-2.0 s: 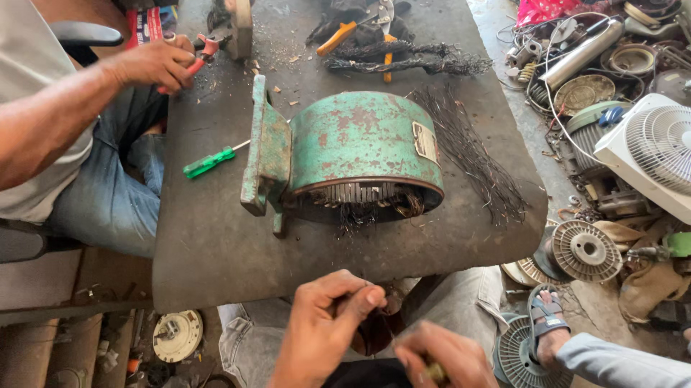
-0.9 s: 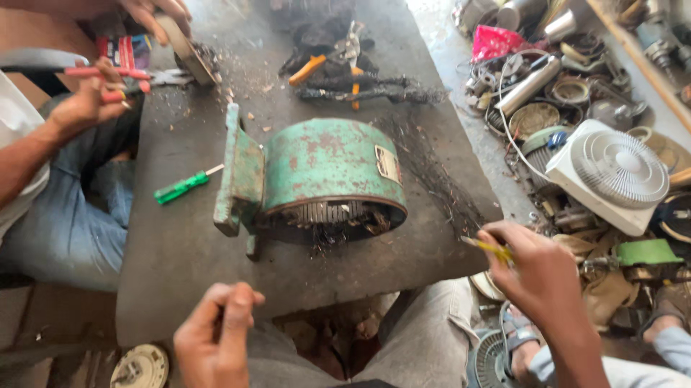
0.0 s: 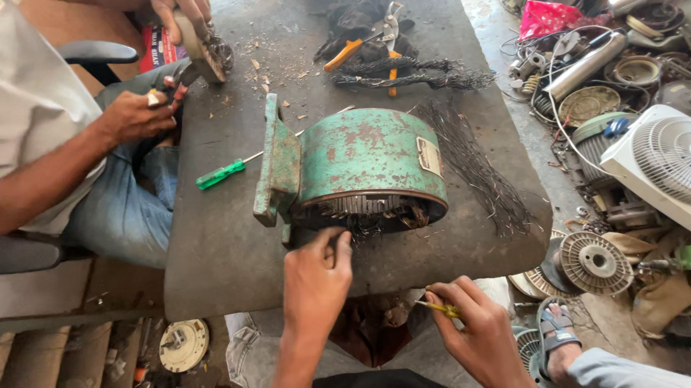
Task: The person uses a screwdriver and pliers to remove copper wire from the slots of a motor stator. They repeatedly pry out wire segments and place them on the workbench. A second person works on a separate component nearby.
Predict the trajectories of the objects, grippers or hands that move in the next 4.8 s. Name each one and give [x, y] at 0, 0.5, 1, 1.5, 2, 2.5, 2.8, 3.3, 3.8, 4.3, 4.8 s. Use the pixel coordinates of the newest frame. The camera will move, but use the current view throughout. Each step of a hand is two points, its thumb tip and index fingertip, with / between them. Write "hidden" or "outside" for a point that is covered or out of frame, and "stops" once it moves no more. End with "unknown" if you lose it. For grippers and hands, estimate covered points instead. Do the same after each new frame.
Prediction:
small yellow screwdriver: [443, 309] [413, 316] [412, 324] [404, 325] [412, 325] [401, 324] [398, 323] [398, 311] [361, 265] [386, 323] [463, 341]
thin wire strand: hidden hidden hidden hidden hidden hidden hidden hidden [340, 211] [331, 311] [298, 286]
left hand: [346, 235]/[342, 235] [349, 234]/[344, 237] [342, 230]/[337, 233] [350, 229]/[342, 236] [349, 230]/[341, 234] [343, 231]/[337, 235] [344, 229]/[336, 242] [346, 215]/[339, 236] [334, 224]/[335, 238] [287, 311]/[283, 320] [210, 276]/[222, 296]
right hand: [431, 303]/[434, 288] [404, 314]/[405, 299] [405, 324]/[405, 309] [402, 331]/[399, 311] [410, 330]/[408, 311] [399, 332]/[396, 312] [395, 329]/[392, 310] [380, 301]/[378, 289] [351, 250]/[344, 227] [388, 308]/[365, 291] [464, 330]/[449, 311]

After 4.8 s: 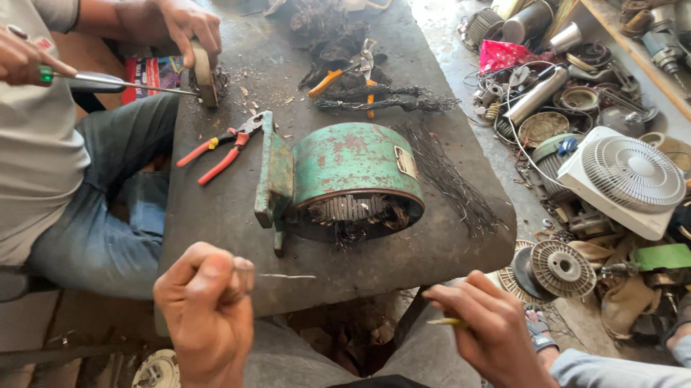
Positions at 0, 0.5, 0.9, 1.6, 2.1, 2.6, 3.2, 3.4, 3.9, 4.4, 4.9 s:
small yellow screwdriver: [449, 321] [561, 297] [507, 212] [406, 270] [367, 240] [366, 240] [363, 237] [356, 235] [355, 238] [342, 269] [384, 276]
green motor stator: [350, 179] [350, 179] [350, 164] stops
thin wire strand: [297, 276] [416, 217] [482, 184] hidden hidden hidden hidden hidden hidden hidden hidden
left hand: [215, 265]/[225, 285] [198, 239]/[235, 234] [298, 220]/[265, 190] [311, 233]/[272, 223] [335, 240]/[324, 230] [339, 232]/[331, 236] [338, 231]/[330, 235] [338, 230]/[330, 232] [330, 229]/[326, 221] [331, 232]/[322, 234] [336, 218]/[333, 221]
right hand: [450, 313]/[435, 294] [539, 275]/[531, 257] [500, 205]/[505, 193] [394, 268]/[400, 251] [357, 240]/[358, 223] [352, 235]/[356, 230] [354, 233]/[360, 231] [352, 233]/[358, 231] [348, 235]/[351, 227] [326, 278]/[330, 265] [371, 277]/[374, 270]

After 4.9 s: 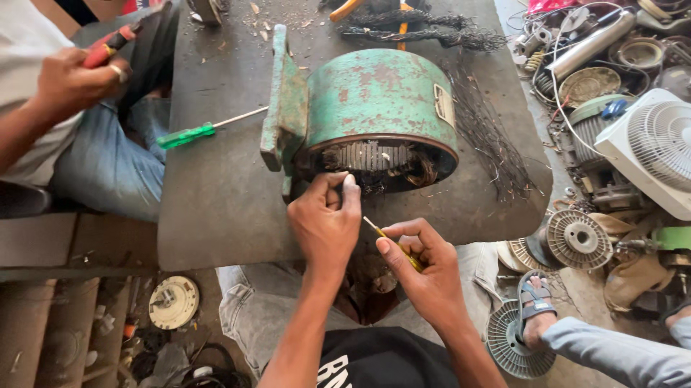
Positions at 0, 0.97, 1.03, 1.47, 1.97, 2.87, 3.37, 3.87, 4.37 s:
small yellow screwdriver: [397, 247] hidden hidden hidden hidden [361, 197] [363, 195] [353, 192] [357, 224]
green motor stator: [373, 116] [381, 140] [379, 147] [381, 150] [383, 153] [377, 134] [377, 132] [380, 131] [373, 128]
left hand: [350, 179]/[345, 181] [350, 204]/[341, 202] [352, 193]/[343, 191] unknown
right hand: [382, 246]/[386, 239] [373, 212]/[358, 184] [367, 212]/[357, 188] unknown

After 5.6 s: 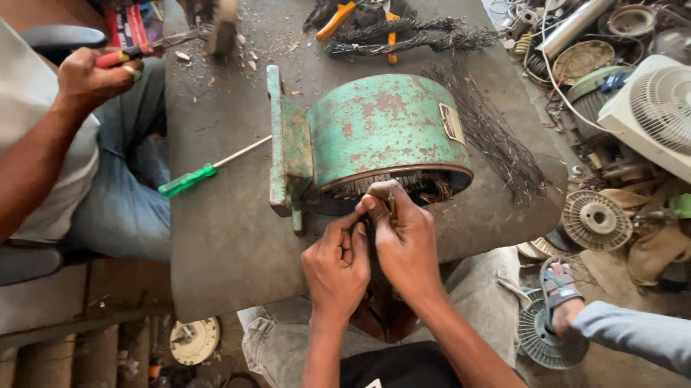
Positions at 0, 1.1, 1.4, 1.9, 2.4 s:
small yellow screwdriver: [391, 216] [460, 275] [437, 286] [430, 261] [443, 293]
left hand: [359, 224]/[358, 214] [363, 214]/[356, 215] [362, 206]/[362, 213] [365, 216]/[352, 236] [372, 223]/[353, 245]
right hand: [371, 197]/[369, 191] [434, 256]/[431, 253] [414, 271]/[413, 268] [406, 246]/[407, 236] [425, 284]/[424, 274]

